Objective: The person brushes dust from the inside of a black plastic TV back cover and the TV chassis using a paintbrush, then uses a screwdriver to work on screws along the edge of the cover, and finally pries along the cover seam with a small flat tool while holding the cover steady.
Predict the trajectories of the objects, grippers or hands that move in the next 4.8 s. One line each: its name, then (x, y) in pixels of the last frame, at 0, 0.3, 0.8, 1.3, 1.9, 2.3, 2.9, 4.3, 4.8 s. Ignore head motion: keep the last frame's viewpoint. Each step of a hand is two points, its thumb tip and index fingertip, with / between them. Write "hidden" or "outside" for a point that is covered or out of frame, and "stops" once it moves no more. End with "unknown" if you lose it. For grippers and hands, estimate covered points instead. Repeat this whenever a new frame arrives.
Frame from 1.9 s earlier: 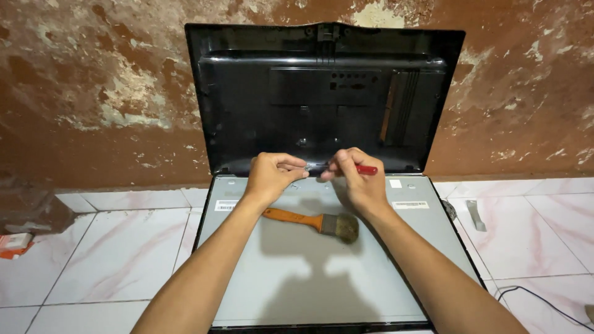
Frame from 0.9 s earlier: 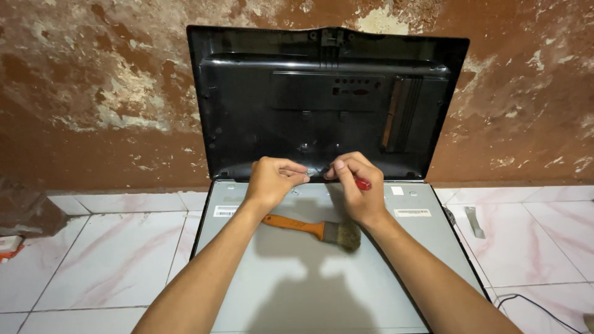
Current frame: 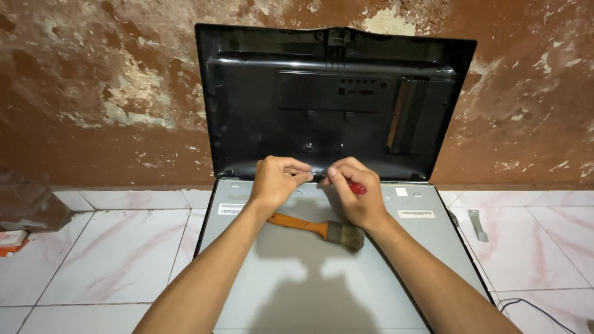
red-handled screwdriver: (348, 186) (352, 186) (347, 181) (352, 165) (339, 172) (340, 174) stops
small metal clip: (313, 173) (313, 173) (301, 169) (306, 168) (313, 170) (314, 172) stops
right hand: (332, 169)/(327, 186) (333, 168)/(331, 188) (327, 184)/(336, 186) (340, 171)/(346, 165) (324, 174)/(326, 170) (326, 176)/(327, 173) (329, 174)/(325, 173) stops

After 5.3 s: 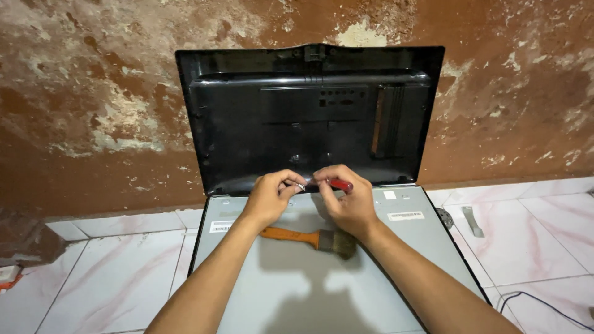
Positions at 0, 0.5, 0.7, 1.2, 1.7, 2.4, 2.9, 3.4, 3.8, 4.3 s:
red-handled screwdriver: (334, 184) (336, 178) (337, 177) (324, 189) (322, 186) (326, 188) (324, 204) (322, 208) (320, 212) (318, 217)
orange-handled paintbrush: (310, 238) (310, 238) (310, 238) (310, 238) (310, 238) (310, 238) (310, 238) (310, 238) (305, 236) (338, 178)
small metal clip: (300, 186) (298, 182) (301, 180) (304, 187) (303, 183) (301, 179) (296, 180) (289, 167) (291, 169) (291, 174)
left hand: (297, 192)/(304, 185) (296, 190)/(302, 183) (299, 187)/(302, 179) (298, 185)/(301, 190) (286, 171)/(287, 169) (299, 182)/(303, 174) (294, 179)/(294, 175) (293, 179)/(290, 165) stops
right hand: (319, 181)/(314, 180) (320, 179)/(316, 177) (323, 176)/(316, 173) (321, 193)/(312, 185) (316, 190)/(313, 184) (305, 188)/(303, 175) (308, 203)/(306, 183) (303, 213)/(309, 199) (299, 248)/(302, 236) (325, 181)/(335, 168)

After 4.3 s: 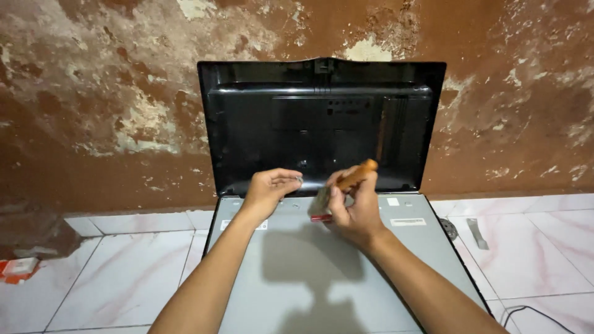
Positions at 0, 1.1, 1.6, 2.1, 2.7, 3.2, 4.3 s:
orange-handled paintbrush: (345, 184) (330, 202) (333, 198) (338, 194) (327, 193) (328, 188) (339, 186)
right hand: (332, 187)/(343, 174) (317, 199)/(312, 180) (318, 198)/(311, 184) (322, 189)/(315, 173) (314, 197)/(309, 182) (314, 187)/(309, 175) (323, 188)/(318, 175)

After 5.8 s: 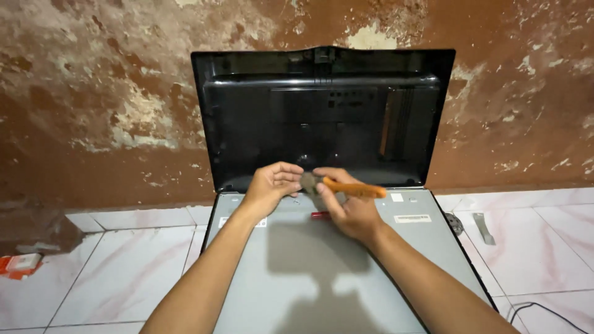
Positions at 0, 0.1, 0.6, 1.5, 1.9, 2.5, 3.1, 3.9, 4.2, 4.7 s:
red-handled screwdriver: (324, 215) (324, 215) (324, 215) (324, 215) (327, 216) (302, 162) (317, 180) (361, 143) (365, 146) (369, 145)
orange-handled paintbrush: (341, 186) (333, 188) (334, 182) (333, 171) (325, 181) (339, 215) stops
small metal clip: (301, 182) (296, 184) (303, 182) (307, 200) (310, 210) stops
left hand: (300, 187)/(299, 170) (299, 187)/(299, 172) (300, 184)/(299, 173) (301, 202)/(308, 194) (320, 224)/(318, 214) (294, 165)/(298, 165) (321, 188)/(324, 175) (313, 183)/(306, 162) stops
right hand: (318, 187)/(314, 172) (316, 190)/(311, 177) (316, 192)/(313, 185) (330, 183)/(337, 183) (330, 174)/(345, 190) (335, 181)/(334, 179) (332, 184)/(328, 175) (352, 145)/(361, 138) (359, 144)/(368, 140) (363, 143)/(371, 140)

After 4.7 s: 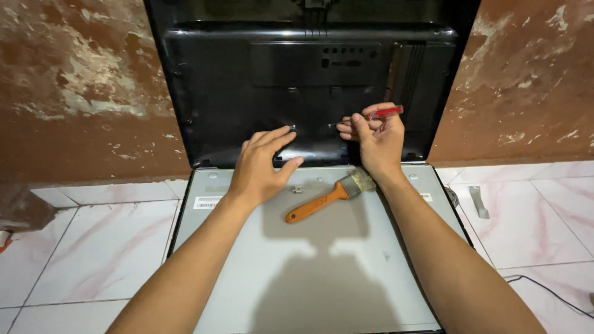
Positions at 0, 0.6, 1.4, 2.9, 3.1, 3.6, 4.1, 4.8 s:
red-handled screwdriver: (369, 116) (369, 114) (373, 130) (360, 144) (360, 144) (347, 139) (345, 138) (342, 136)
black plastic TV back cover: (314, 74) (314, 74) (314, 74) (314, 74) (314, 74) (308, 80) (309, 82) (309, 86)
left hand: (300, 161)/(295, 135) (298, 164)/(291, 129) (295, 163)/(289, 127) (283, 151)/(274, 113) (239, 124)/(186, 94) (218, 127)/(183, 117) stops
right hand: (359, 114)/(369, 111) (356, 114)/(365, 111) (355, 129)/(364, 127) (359, 147)/(366, 157) (359, 147)/(365, 157) (354, 145)/(362, 159) (350, 142)/(362, 161) (349, 143)/(360, 164)

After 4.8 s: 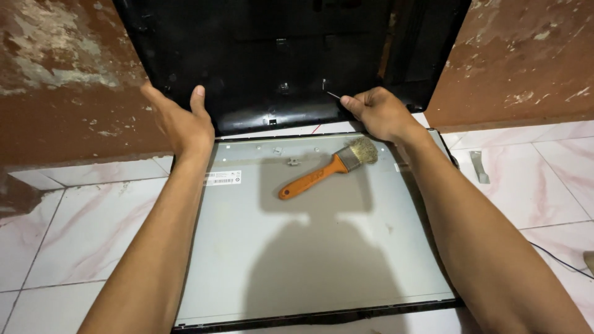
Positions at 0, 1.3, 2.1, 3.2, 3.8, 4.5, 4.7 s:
red-handled screwdriver: (338, 96) (349, 79) (342, 85) (351, 99) (346, 101) (345, 100) (344, 81)
left hand: (199, 90)/(155, 80) (211, 82)/(155, 73) (223, 90)/(157, 73) stops
right hand: (346, 104)/(358, 127) (358, 90)/(363, 81) (361, 83)/(348, 83) (358, 106)/(354, 102) (353, 109)/(352, 107) (346, 105)/(354, 104) (350, 84)/(357, 84)

